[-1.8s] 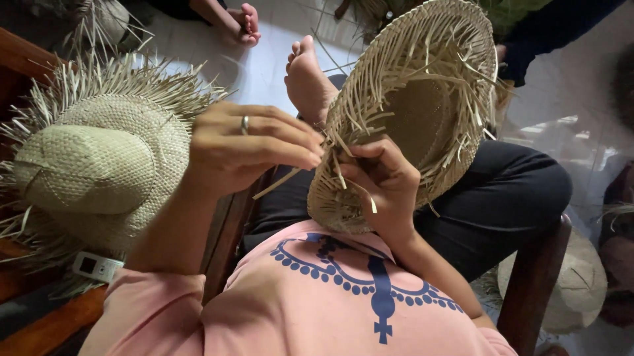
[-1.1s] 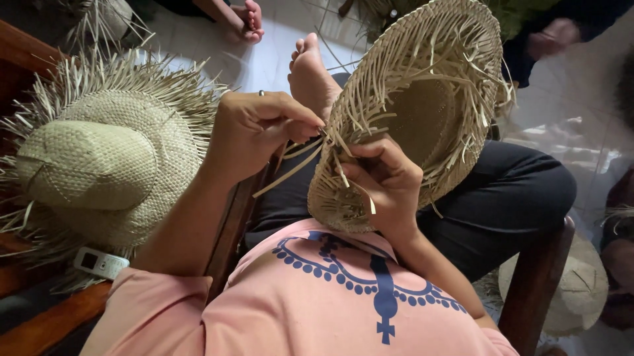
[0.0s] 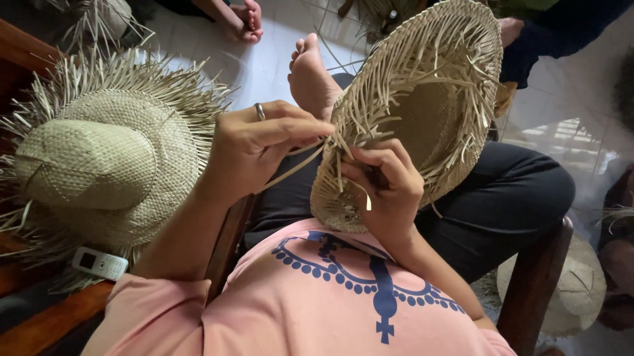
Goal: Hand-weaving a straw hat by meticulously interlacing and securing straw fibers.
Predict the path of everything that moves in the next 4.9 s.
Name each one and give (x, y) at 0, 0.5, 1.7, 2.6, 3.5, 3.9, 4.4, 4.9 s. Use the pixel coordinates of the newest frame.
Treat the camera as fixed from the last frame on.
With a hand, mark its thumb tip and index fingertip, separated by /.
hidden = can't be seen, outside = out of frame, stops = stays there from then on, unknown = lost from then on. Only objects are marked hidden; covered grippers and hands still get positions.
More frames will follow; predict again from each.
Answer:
straw hat with inward-tucked brim strands: (409, 112) (405, 111) (407, 113) (409, 115) (410, 112) (420, 111) (422, 98) (421, 99)
metal weaving tool with wooden handle: (349, 158) (341, 160) (338, 163) (349, 188) (391, 169) (398, 148) (394, 142) (446, 126)
left hand: (317, 128)/(332, 138) (306, 117)/(314, 126) (314, 137)/(312, 134) (316, 133)/(316, 126) (311, 118)/(324, 114) (334, 107)/(346, 103) (332, 113)/(339, 108) (324, 114)/(330, 112)
right hand: (346, 161)/(354, 150) (343, 167)/(347, 153) (349, 181)/(349, 158) (373, 211)/(354, 184) (363, 181)/(375, 198) (351, 142)/(360, 153) (352, 139)/(356, 146) (400, 105)/(388, 113)

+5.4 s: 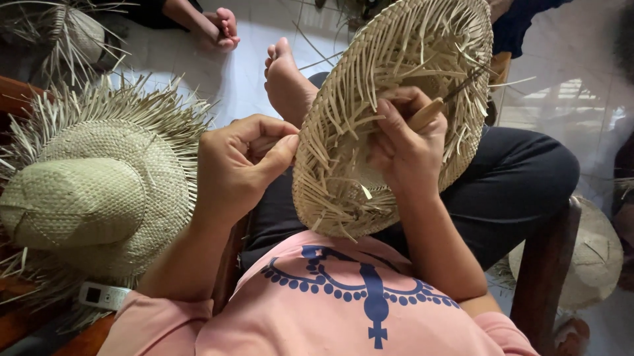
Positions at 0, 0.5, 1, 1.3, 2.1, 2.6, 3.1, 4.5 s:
metal weaving tool with wooden handle: (436, 107) (431, 102) (431, 108) (429, 106) (457, 118) (376, 157) (343, 175) (337, 176)
left hand: (290, 140)/(299, 135) (290, 142)/(299, 137) (295, 143)/(302, 140) (303, 150)/(310, 151) (294, 146)/(303, 147) (299, 154)/(308, 148) (293, 140)/(304, 141) (298, 143)/(309, 144)
right hand: (383, 104)/(381, 98) (380, 113)/(382, 109) (372, 111)/(374, 107) (369, 102)/(373, 99) (393, 108)/(404, 123) (323, 142)/(333, 144) (348, 192)/(340, 166) (339, 196)/(345, 179)

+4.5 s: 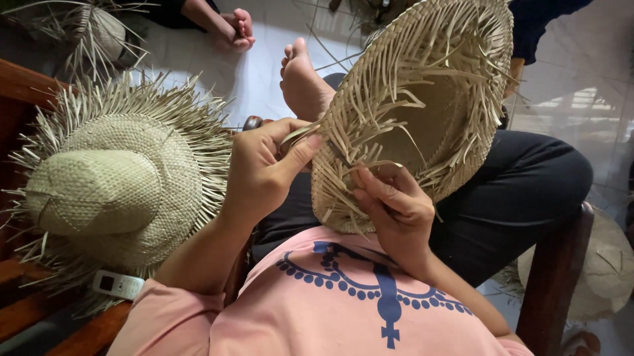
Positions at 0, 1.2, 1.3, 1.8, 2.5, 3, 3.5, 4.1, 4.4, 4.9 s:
straw hat with inward-tucked brim strands: (414, 109) (417, 108) (418, 108) (417, 113) (419, 119) (418, 124) (415, 122) (413, 123) (413, 124) (414, 132)
metal weaving tool with wooden handle: (353, 170) (351, 162) (350, 161) (343, 164) (350, 169) (347, 171) (345, 171) (344, 172) (340, 172) (339, 174)
left hand: (317, 136)/(327, 138) (321, 135)/(328, 139) (324, 133)/(329, 136) (309, 128)/(322, 139) (276, 124)/(307, 130) (303, 164)/(311, 181) (308, 132)/(309, 130) (302, 132)/(305, 130) (306, 134)/(303, 117) (308, 134)/(312, 147)
right hand: (353, 190)/(361, 172) (353, 184)/(358, 164) (348, 184)/(354, 165) (346, 184)/(353, 154) (355, 181)/(363, 154) (345, 188)/(354, 166) stops

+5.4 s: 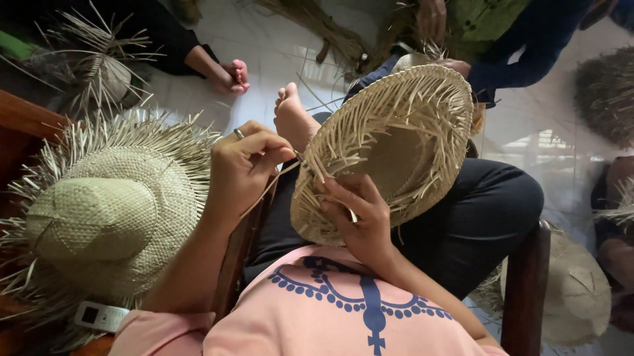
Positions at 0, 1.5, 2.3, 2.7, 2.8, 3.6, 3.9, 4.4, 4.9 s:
straw hat with inward-tucked brim strands: (384, 152) (390, 152) (397, 152) (397, 149) (396, 148) (391, 143) (391, 145) (401, 145) (403, 139)
metal weaving tool with wooden handle: (322, 185) (323, 195) (332, 198) (342, 210) (343, 210) hidden hidden hidden (362, 154)
left hand: (293, 145)/(289, 154) (288, 174)/(294, 169) (304, 158)/(306, 154) (303, 157)/(306, 151) (301, 154)/(305, 151) (298, 125)/(306, 121) (306, 126)/(313, 123) (307, 138)/(313, 137) (310, 140)/(317, 139)
right hand: (325, 200)/(328, 176) (331, 202)/(319, 181) (350, 219)/(336, 193) (362, 234)/(350, 211) (363, 236)/(350, 214) (378, 213)/(379, 208) (387, 208)/(397, 215) (392, 168)/(413, 202) (328, 164)/(338, 168)

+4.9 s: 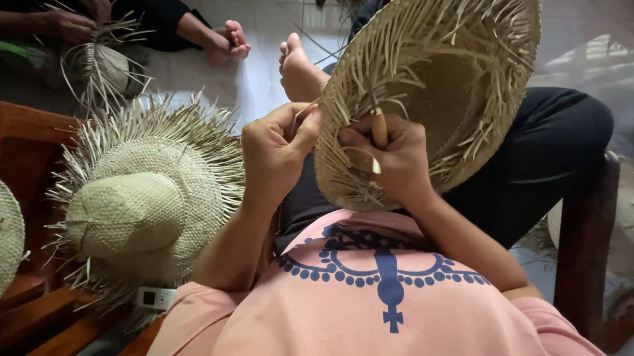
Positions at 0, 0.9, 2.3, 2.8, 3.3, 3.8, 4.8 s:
metal weaving tool with wooden handle: (378, 119) (353, 151) (347, 144) stops
left hand: (315, 113)/(324, 109) (318, 125)/(327, 119) (318, 124)/(326, 122) (319, 122)/(328, 116) (321, 124)/(327, 115) (319, 123)/(325, 117) (317, 119)/(325, 119)
right hand: (341, 136)/(353, 139) (369, 169)/(359, 141) (358, 161)/(355, 135) (364, 166)/(355, 141) (365, 167)/(354, 142) (356, 163)/(351, 135) (352, 162)/(350, 144)

